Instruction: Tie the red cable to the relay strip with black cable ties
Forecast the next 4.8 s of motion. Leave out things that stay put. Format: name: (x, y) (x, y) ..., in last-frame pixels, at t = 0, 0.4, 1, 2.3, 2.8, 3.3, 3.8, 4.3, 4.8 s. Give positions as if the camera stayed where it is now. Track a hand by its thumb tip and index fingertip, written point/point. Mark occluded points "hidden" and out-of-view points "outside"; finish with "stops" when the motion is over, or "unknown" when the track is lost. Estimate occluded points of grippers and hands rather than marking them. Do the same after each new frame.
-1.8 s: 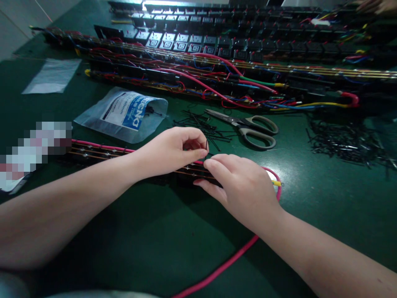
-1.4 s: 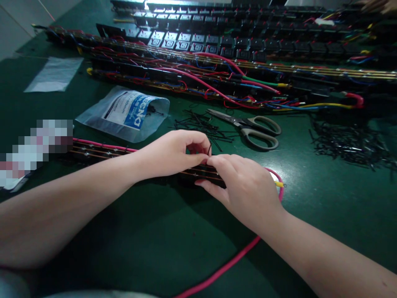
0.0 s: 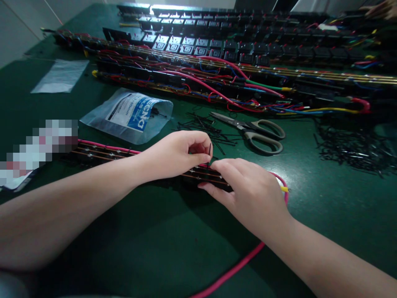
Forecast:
black relay strip with copper rails: (189, 175) (189, 175) (189, 176) (185, 175) (181, 173) stops
thick red cable: (286, 189) (289, 189) (288, 188) (291, 189) (295, 189) (297, 189) (295, 190) (294, 189) (293, 188)
left hand: (208, 157)/(209, 159) (208, 156)/(208, 159) (211, 157)/(209, 158) (201, 145)/(209, 141) (200, 141)/(206, 137) (197, 141)/(201, 143) (192, 146)/(196, 142) (193, 144)/(193, 146) (191, 141)/(190, 145)

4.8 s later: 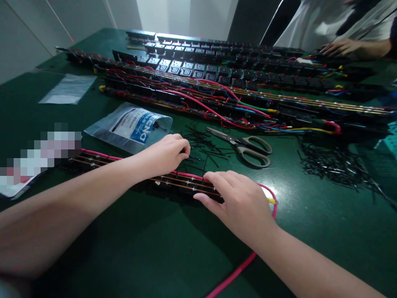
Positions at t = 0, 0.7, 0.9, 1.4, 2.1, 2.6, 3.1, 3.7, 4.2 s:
black cable tie: hidden hidden hidden hidden hidden (185, 151) (184, 150) (191, 144) (193, 149)

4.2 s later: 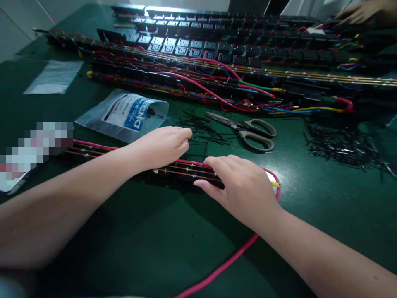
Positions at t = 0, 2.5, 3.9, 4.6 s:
black relay strip with copper rails: (172, 169) (183, 168) (135, 160) (140, 164)
thick red cable: (279, 183) (279, 183) (279, 192) (285, 192)
black cable tie: (193, 136) (201, 178) (233, 149) (247, 150)
left hand: (187, 140)/(184, 146) (184, 184)/(176, 190) (216, 186)/(212, 164) (223, 188)/(220, 167)
right hand: (196, 181)/(206, 169) (206, 183)/(208, 186) (235, 142)/(243, 138) (247, 144)/(251, 139)

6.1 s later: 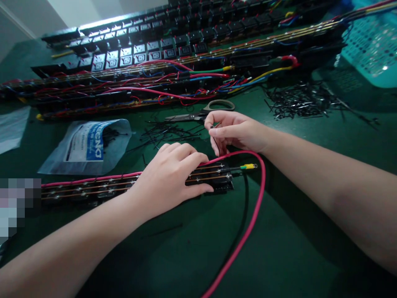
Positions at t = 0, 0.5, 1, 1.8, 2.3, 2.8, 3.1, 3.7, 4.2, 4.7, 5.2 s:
black relay strip with copper rails: (124, 187) (124, 187) (124, 186) (122, 186) (121, 186) (120, 186) (120, 186) (112, 186) (113, 186) (116, 186) (117, 186)
thick red cable: (262, 166) (264, 170) (263, 167) (262, 167) (262, 169) (262, 171) (261, 170) (254, 167) stops
black cable tie: (214, 132) (213, 139) (219, 136) (220, 151) (225, 169) (218, 175) (216, 173) (205, 164) (205, 159) (206, 161) (207, 163)
left hand: (210, 185)/(205, 163) (211, 185)/(207, 166) (208, 183)/(206, 164) (207, 184)/(205, 164) (208, 183)/(208, 168) (209, 183)/(208, 171) (209, 184)/(207, 170) (199, 169)/(204, 148) (199, 162)/(204, 157) (196, 160)/(202, 162) (197, 160)/(201, 163)
right hand: (207, 134)/(211, 130) (209, 133)/(212, 127) (216, 134)/(220, 126) (219, 160)/(220, 153) (226, 182)/(224, 175) (221, 185)/(218, 179) (218, 183)/(216, 177) (208, 170)/(212, 164) (208, 166)/(211, 162) (207, 168)/(212, 164) (207, 169)/(212, 165)

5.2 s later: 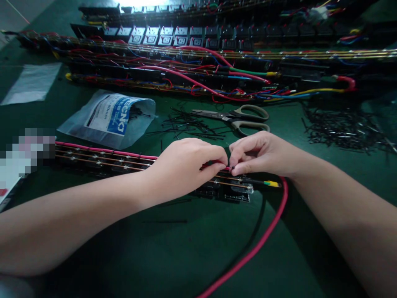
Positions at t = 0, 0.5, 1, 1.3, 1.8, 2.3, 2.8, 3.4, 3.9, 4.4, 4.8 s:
black relay strip with copper rails: (133, 166) (132, 166) (134, 168) (137, 168) (137, 168) (139, 168) stops
left hand: (220, 161)/(223, 166) (222, 163)/(221, 167) (224, 163)/(220, 168) (225, 164)/(223, 168) (229, 173)/(228, 172) (229, 169)/(227, 176) (229, 173)/(231, 175) (229, 172)/(235, 173) (224, 160)/(225, 166) (222, 156)/(222, 165) (225, 166)/(227, 167)
right hand: (230, 174)/(233, 171) (229, 175)/(229, 171) (227, 175)/(230, 171) (227, 174)/(231, 170) (227, 174)/(236, 172) (227, 173)/(229, 166) (229, 173)/(225, 169) (230, 172)/(227, 170) (229, 169)/(225, 165) (227, 170)/(225, 167) (233, 161)/(230, 163)

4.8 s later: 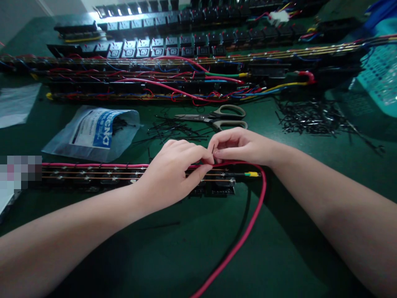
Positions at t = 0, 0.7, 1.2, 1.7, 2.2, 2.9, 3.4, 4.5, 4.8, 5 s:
black relay strip with copper rails: (128, 175) (128, 176) (129, 175) (129, 175) (123, 171) (121, 170) stops
thick red cable: (264, 175) (264, 177) (267, 177) (265, 189) (246, 180) (242, 181) (240, 183) stops
black cable tie: (214, 160) (210, 163) (211, 161) (207, 158) (192, 143) (196, 145) (196, 146) (194, 147) (196, 144) (198, 144)
left hand: (206, 164)/(209, 165) (207, 166)/(214, 162) (205, 163)/(207, 166) (200, 159)/(203, 162) (188, 143)/(192, 144) (191, 143)/(195, 145) (192, 144)/(195, 146) (189, 141)/(192, 144) (192, 142)/(195, 143) (194, 145)/(194, 148)
right hand: (214, 159)/(211, 160) (213, 169)/(214, 162) (217, 156)/(214, 160) (219, 199)/(217, 168) (207, 163)/(211, 148) (200, 167)/(210, 155) (198, 171)/(210, 158) stops

